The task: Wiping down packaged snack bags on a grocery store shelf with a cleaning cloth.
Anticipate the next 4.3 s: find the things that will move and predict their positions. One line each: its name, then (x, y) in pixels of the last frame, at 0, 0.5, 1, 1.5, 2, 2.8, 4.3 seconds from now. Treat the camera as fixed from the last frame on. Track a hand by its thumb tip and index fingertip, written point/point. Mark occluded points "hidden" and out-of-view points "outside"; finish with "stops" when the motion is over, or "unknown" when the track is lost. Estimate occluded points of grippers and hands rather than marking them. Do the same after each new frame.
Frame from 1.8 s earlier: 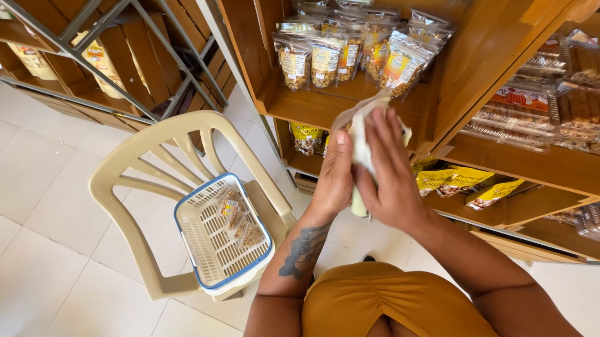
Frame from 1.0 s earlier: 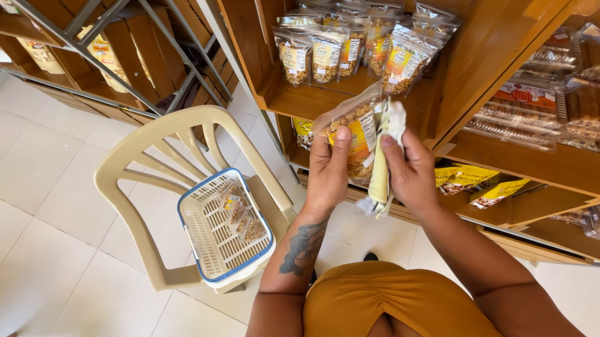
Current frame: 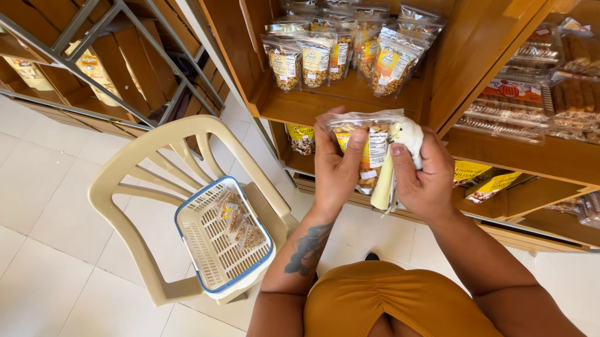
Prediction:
pale yellow and white cleaning cloth: (394, 161) (353, 176) (371, 159) (358, 153) (370, 169) (368, 197) (312, 167)
clear peanut bag with orange-yellow label: (364, 150) (339, 135) (349, 143) (346, 131) (340, 135) (324, 134) (307, 142)
left hand: (362, 133)/(344, 110) (315, 124)/(329, 93) (325, 148)/(360, 126) (339, 140)/(365, 132) (326, 139)/(336, 103) (333, 138)/(315, 106) (314, 150)/(285, 121)
right hand: (396, 142)/(398, 141) (350, 188)/(344, 158) (372, 156)/(371, 118) (349, 169)/(356, 128) (380, 168)/(374, 142) (372, 164)/(363, 169) (313, 172)/(305, 134)

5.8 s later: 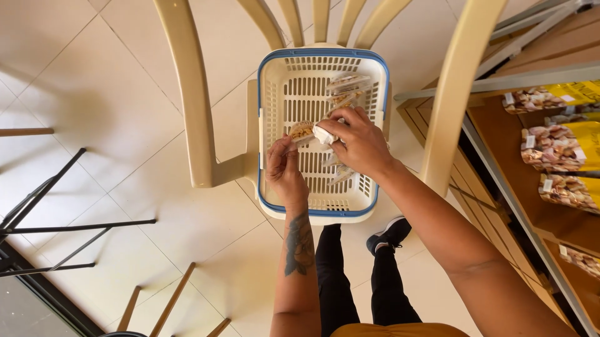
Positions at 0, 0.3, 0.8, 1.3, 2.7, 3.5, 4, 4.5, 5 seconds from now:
pale yellow and white cleaning cloth: (324, 135) (325, 135) (340, 134) outside outside outside outside outside outside
clear peanut bag with orange-yellow label: (305, 134) (314, 142) (337, 127) stops
left hand: (294, 144)/(289, 138) (302, 149)/(296, 144) (338, 143)/(333, 132) outside outside outside outside unknown
right hand: (333, 139)/(320, 126) (333, 140)/(322, 128) (347, 142)/(334, 121) outside outside outside unknown

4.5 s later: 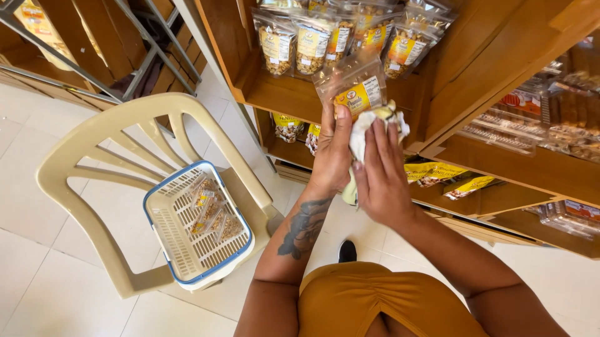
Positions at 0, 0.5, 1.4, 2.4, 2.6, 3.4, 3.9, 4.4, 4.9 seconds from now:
pale yellow and white cleaning cloth: (367, 145) (375, 121) (407, 163) (372, 159) (363, 167) (392, 173) (366, 193) (361, 206) (372, 181)
clear peanut bag with orange-yellow label: (356, 101) (359, 109) (385, 130) (365, 139) (370, 132) (370, 147) (343, 134) (331, 134) (326, 132)
left hand: (337, 110)/(334, 81) (357, 124)/(366, 95) (366, 116)/(343, 78) (337, 132)/(378, 124) (337, 130)/(377, 124) (363, 133)/(372, 103) (371, 137)/(328, 102) (349, 126)/(315, 96) (337, 121)/(308, 98)
right hand: (356, 160)/(365, 129) (376, 121)/(386, 79) (408, 148)/(411, 142) (377, 161)/(381, 124) (363, 168)/(365, 134) (413, 144)/(403, 124) (381, 173)/(378, 156) (365, 185)/(368, 177) (376, 178)/(366, 161)

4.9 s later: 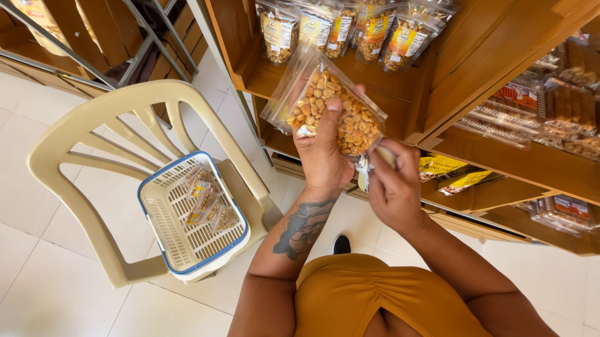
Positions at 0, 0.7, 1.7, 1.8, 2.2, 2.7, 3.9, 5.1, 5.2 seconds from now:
pale yellow and white cleaning cloth: (371, 167) (377, 145) (386, 153) (380, 155) (405, 147) (367, 139) (215, 195) (188, 217) (189, 204)
clear peanut bag with orange-yellow label: (330, 108) (364, 122) (390, 120) (385, 115) (370, 137) (357, 121) (195, 208) (188, 220) (188, 220)
left hand: (339, 102)/(310, 79) (354, 127)/(372, 110) (379, 128)/(384, 89) (377, 125)/(369, 85) (378, 142)/(351, 98) (348, 131)/(371, 125) (188, 205)/(180, 201) (180, 232)/(172, 226) (174, 217)/(165, 212)
right hand: (375, 164)/(365, 146) (379, 141)/(381, 101) (391, 140)/(395, 97) (369, 162)/(389, 117) (414, 122)/(413, 114) (365, 148)/(371, 112) (210, 193)/(202, 184) (189, 219)/(175, 212) (187, 211)/(182, 196)

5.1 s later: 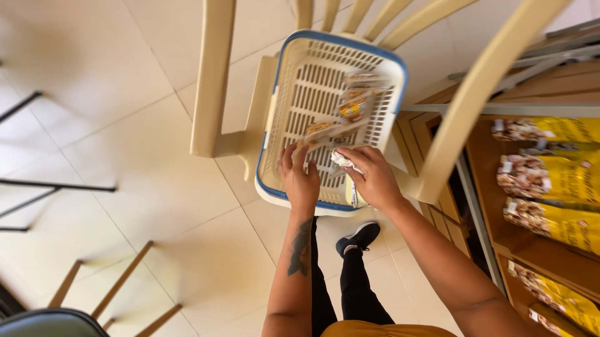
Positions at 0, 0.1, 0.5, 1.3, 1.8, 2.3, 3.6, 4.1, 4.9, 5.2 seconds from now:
pale yellow and white cleaning cloth: (347, 168) (370, 166) outside outside outside outside outside outside outside outside
left hand: (311, 161)/(307, 147) (333, 155)/(328, 141) outside outside outside outside outside outside outside outside
right hand: (343, 169)/(337, 150) (360, 170)/(370, 146) outside outside outside outside outside outside outside outside

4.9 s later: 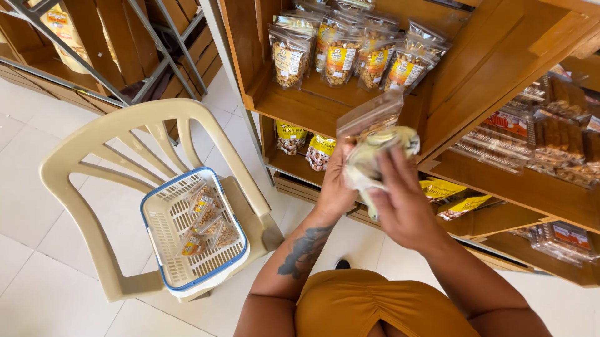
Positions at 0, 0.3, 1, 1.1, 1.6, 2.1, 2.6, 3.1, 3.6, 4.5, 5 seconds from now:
pale yellow and white cleaning cloth: (375, 161) (369, 150) (413, 163) (411, 165) (411, 165) (421, 160) (448, 154) (396, 181) (376, 175) (363, 150) (382, 168)
clear peanut bag with pale yellow label: (369, 126) (377, 127) (381, 158) (382, 157) (380, 161) (383, 167) (387, 164) (372, 148) (366, 137) (355, 127) (360, 134)
left hand: (357, 149)/(368, 130) (353, 148)/(376, 134) (378, 158)/(387, 142) (381, 156)/(387, 139) (376, 159)/(384, 145) (376, 155)/(385, 146) (381, 155)/(389, 146) (348, 131)/(364, 119) (342, 148)/(383, 116) (343, 144)/(369, 132) (345, 144)/(361, 117)
right hand: (374, 190)/(377, 153) (363, 173)/(366, 137) (426, 141)/(422, 127) (423, 145)/(419, 131) (421, 149)/(420, 136) (445, 137)/(426, 145) (484, 136)/(470, 121) (395, 175)/(390, 154) (388, 184)/(384, 146) (360, 171)/(368, 128) (403, 151)/(380, 133)

